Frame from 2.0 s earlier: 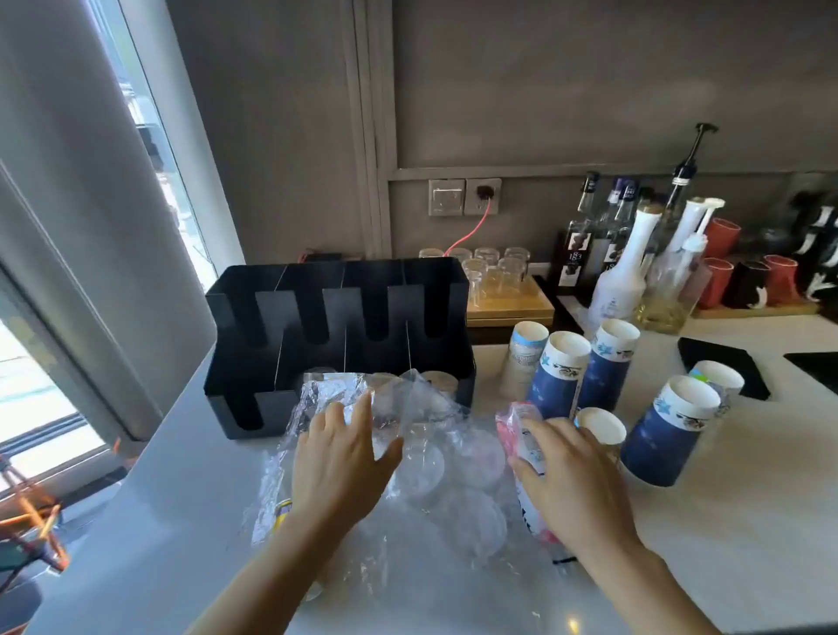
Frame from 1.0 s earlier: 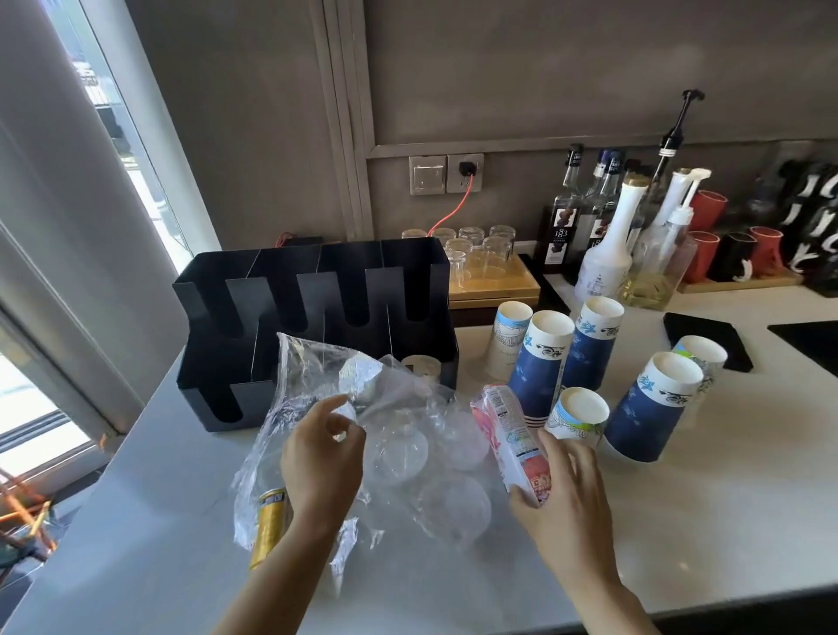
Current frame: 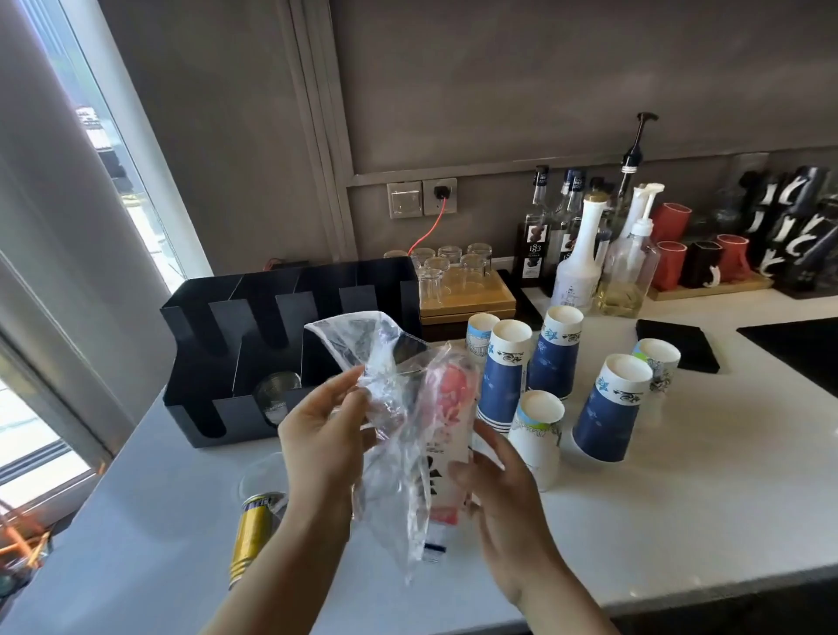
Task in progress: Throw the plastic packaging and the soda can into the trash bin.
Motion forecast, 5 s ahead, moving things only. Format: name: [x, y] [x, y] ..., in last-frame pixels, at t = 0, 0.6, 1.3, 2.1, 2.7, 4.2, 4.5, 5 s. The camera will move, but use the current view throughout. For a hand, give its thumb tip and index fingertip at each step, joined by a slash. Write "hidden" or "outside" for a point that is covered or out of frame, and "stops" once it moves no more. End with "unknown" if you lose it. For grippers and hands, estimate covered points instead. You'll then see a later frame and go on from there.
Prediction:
crumpled clear plastic bag: [389, 432] [522, 532] outside outside outside hidden hidden hidden
pink and white plastic bottle: [448, 443] [588, 497] outside outside outside hidden hidden hidden
left hand: [365, 394]/[369, 368] [561, 519]/[546, 442] outside outside outside outside outside outside
right hand: [447, 474]/[461, 422] [568, 543]/[624, 459] outside outside outside outside outside outside

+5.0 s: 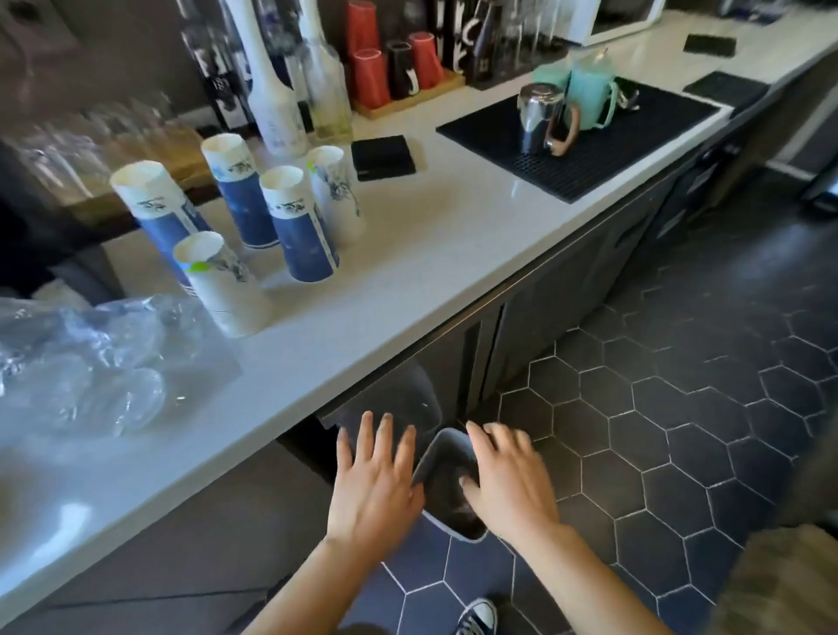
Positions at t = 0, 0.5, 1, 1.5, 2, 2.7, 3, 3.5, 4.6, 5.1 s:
flat clear plastic bag: [98, 360] [98, 360] [98, 360] [98, 360] [84, 375] [115, 388] [21, 357] [100, 394] [497, 420] [521, 442]
gold soda can: hidden outside outside outside outside outside outside outside [413, 396] [463, 412]
left hand: [416, 498]/[402, 440] [206, 487]/[178, 427] outside outside outside outside outside outside [449, 408]/[393, 338] [483, 429]/[456, 380]
right hand: [459, 476]/[470, 422] [260, 436]/[276, 371] [53, 444]/[73, 386] outside/[29, 291] [36, 377]/[57, 312] [66, 333]/[65, 331] outside/[18, 304] [34, 291]/[49, 263] [530, 372]/[532, 333] [562, 413]/[558, 394]

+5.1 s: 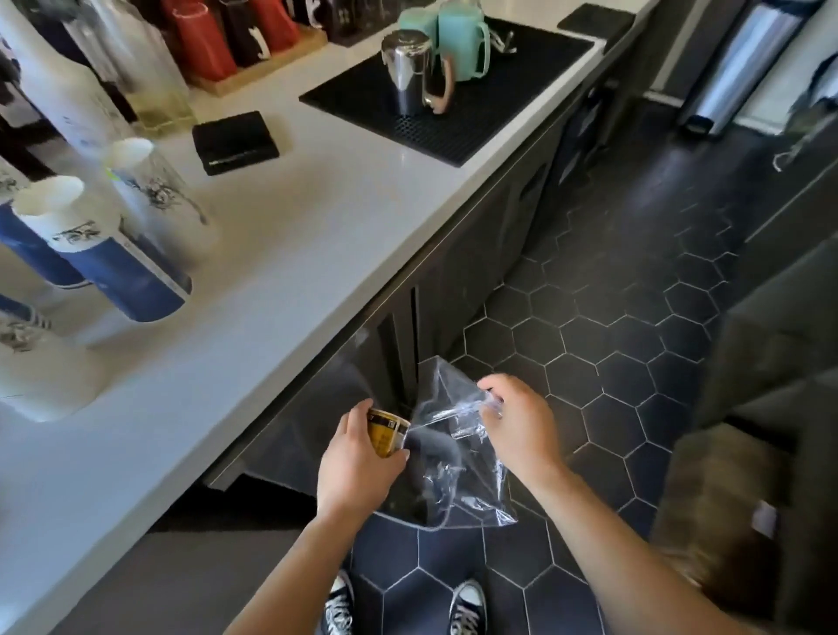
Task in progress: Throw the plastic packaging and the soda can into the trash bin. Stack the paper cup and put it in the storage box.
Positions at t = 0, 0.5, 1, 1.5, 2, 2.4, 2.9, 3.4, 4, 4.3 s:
flat clear plastic bag: [452, 448] [426, 449] [416, 485] [418, 496] [418, 494] [415, 476] [415, 476] [415, 476] [415, 476] hidden
gold soda can: [381, 436] [380, 474] [386, 486] [403, 483] [406, 482] [404, 492] [401, 503] [401, 503] [401, 503] hidden
left hand: [407, 448]/[370, 398] [398, 472]/[372, 444] [403, 483]/[382, 456] [416, 483]/[394, 455] [415, 480]/[397, 454] [410, 484]/[400, 456] [402, 488]/[392, 453] [395, 490]/[384, 437] [269, 498]/[218, 429] [99, 554]/[16, 483]
right hand: [487, 410]/[480, 389] [457, 449]/[453, 435] [428, 486]/[421, 467] [429, 469]/[430, 457] [422, 474]/[423, 454] [427, 484]/[425, 464] [422, 478]/[421, 448] [419, 474]/[419, 437] [311, 451]/[303, 386] [171, 484]/[154, 417]

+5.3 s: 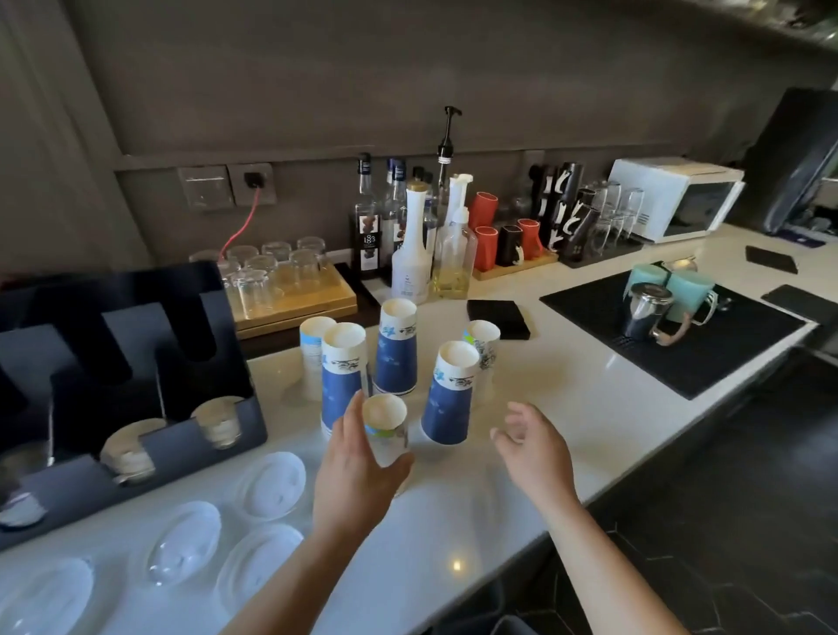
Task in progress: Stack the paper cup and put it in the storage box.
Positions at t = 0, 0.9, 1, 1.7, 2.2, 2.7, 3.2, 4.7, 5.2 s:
white paper cup with green mark: [386, 439] [353, 447] [344, 446] [303, 391] [315, 399] [328, 421] [306, 442] [173, 400] [210, 409]
white paper cup with green mark: [481, 356] [481, 362] [488, 361] [475, 365] [403, 419] [412, 414] [313, 415] [160, 351] [200, 354]
white paper cup with blue band: [316, 354] [316, 354] [316, 354] [316, 354] [316, 354] [316, 354] [316, 354] [302, 283] [225, 245]
left hand: [411, 457]/[359, 393] [376, 442]/[344, 427] [361, 441]/[337, 425] [292, 378]/[296, 370] [306, 386]/[313, 371] [312, 423]/[258, 375] [344, 468]/[311, 394] [194, 392]/[155, 362] [227, 406]/[195, 364]
right hand: [493, 432]/[508, 407] [472, 390]/[489, 366] [483, 386]/[499, 367] [503, 382]/[490, 341] [389, 407]/[403, 350] [366, 428]/[379, 362] [272, 427]/[294, 358] [313, 270]/[311, 254] [248, 289]/[262, 273]

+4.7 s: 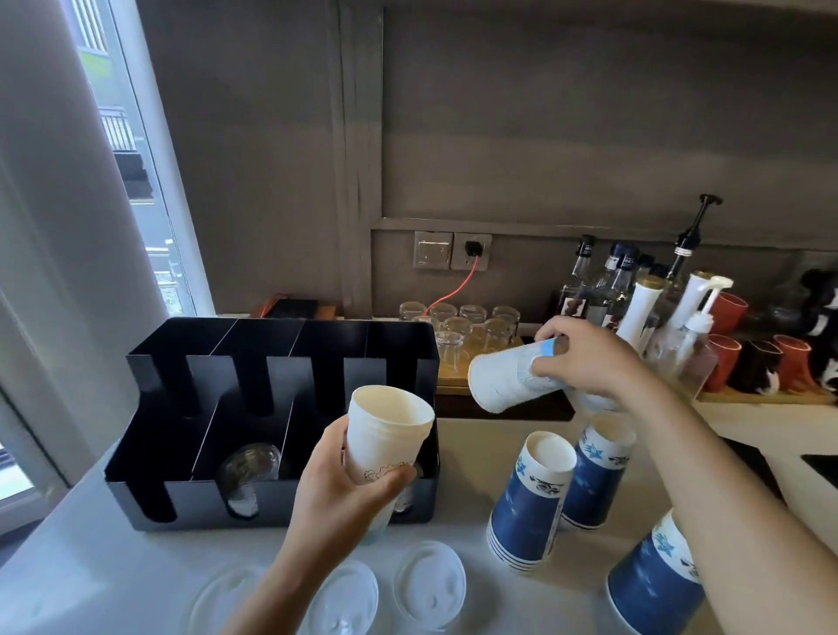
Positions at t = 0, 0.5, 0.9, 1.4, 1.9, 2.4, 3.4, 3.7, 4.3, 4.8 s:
white paper cup with green mark: [380, 465] [407, 486] [385, 482] [388, 482] [397, 470] [388, 473] [352, 468] [378, 409] [383, 319] [368, 321]
white paper cup with green mark: [389, 422] [422, 437] [392, 459] [400, 465] [411, 448] [396, 451] [312, 410] [331, 357] [333, 287] [319, 330]
white paper cup with blue band: [516, 374] [472, 338] [398, 380] [414, 398] [427, 424] [407, 437] [303, 396] [322, 344] [321, 278] [307, 332]
left hand: [407, 477]/[379, 427] [432, 503]/[412, 444] [416, 518]/[392, 439] [412, 523]/[386, 431] [426, 520]/[402, 428] [441, 520]/[410, 431] [331, 460]/[287, 405] [252, 513]/[230, 470] [155, 580]/[160, 570] [159, 578]/[168, 555]
right hand: [534, 367]/[535, 348] [491, 394]/[498, 371] [417, 460]/[440, 392] [416, 410]/[451, 339] [441, 426]/[478, 342] [386, 444]/[388, 386] [348, 520]/[371, 457] [379, 460]/[402, 404] [386, 345]/[414, 307] [383, 335]/[379, 291]

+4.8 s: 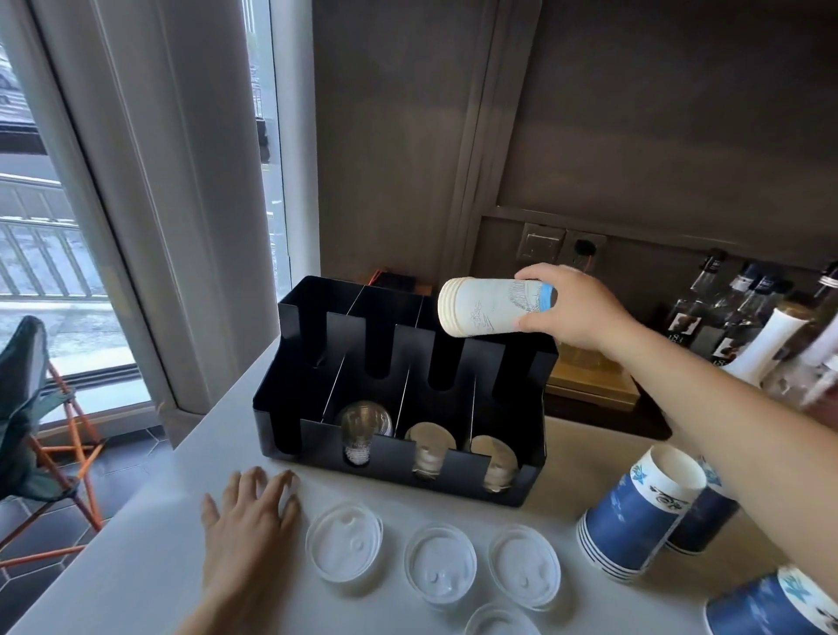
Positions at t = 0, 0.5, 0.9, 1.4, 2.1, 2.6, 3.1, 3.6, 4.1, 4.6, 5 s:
white paper cup with green mark: [498, 306] [458, 327] [444, 363] stops
stack of blue paper cups: [639, 512] [639, 512] [639, 512] [639, 512] [639, 512] [639, 512] [634, 504] [610, 470] [661, 498] [657, 498] [616, 465]
blue paper cup: [775, 608] [775, 608] [775, 608] [775, 608] [775, 608] [775, 608] [815, 618] outside outside [837, 606] outside
left hand: [289, 500]/[289, 483] [290, 496]/[289, 478] [291, 496]/[288, 476] [287, 503]/[286, 490] [453, 561]/[460, 501] [634, 551]/[605, 460] [654, 570]/[620, 494] [656, 497]/[614, 479] [721, 535]/[660, 508] [710, 522]/[669, 510] [659, 487]/[619, 472]
right hand: [517, 322]/[516, 279] [469, 322]/[453, 300] [450, 326]/[446, 289] [461, 351]/[464, 330] [610, 581]/[611, 561] outside outside/[785, 620] outside/[818, 616] outside/[806, 563] [765, 606]/[777, 546] outside

